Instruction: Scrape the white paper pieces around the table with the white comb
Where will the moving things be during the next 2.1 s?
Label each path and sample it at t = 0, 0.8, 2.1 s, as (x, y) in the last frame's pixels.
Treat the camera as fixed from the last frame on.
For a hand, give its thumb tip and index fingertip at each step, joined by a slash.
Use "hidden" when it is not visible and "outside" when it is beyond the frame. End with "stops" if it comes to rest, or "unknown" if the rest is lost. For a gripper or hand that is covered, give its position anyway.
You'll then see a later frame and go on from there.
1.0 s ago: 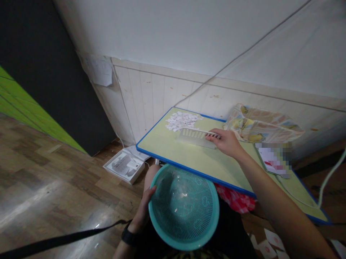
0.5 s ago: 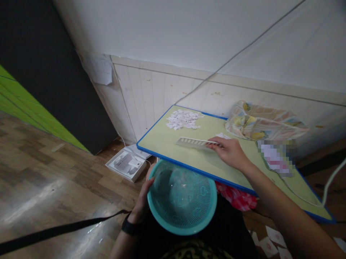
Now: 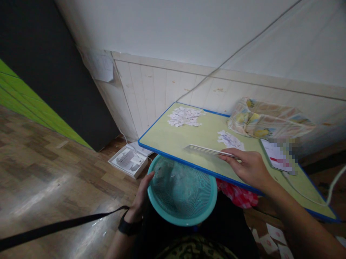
white comb: (210, 152) (213, 156) (214, 125)
right hand: (224, 156)/(218, 156) (226, 158)/(222, 157) (223, 124)/(221, 122)

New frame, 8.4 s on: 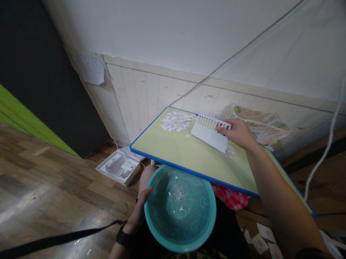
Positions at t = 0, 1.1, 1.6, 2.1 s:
white comb: (210, 133) (208, 141) (216, 137) (216, 135)
right hand: (217, 129)/(217, 131) (216, 139)/(216, 139) (222, 133)/(221, 133) (222, 131)/(222, 131)

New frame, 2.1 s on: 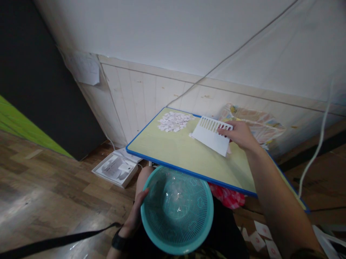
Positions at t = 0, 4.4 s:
white comb: (212, 135) (223, 148)
right hand: (218, 131)/(218, 131) (232, 145)/(232, 146)

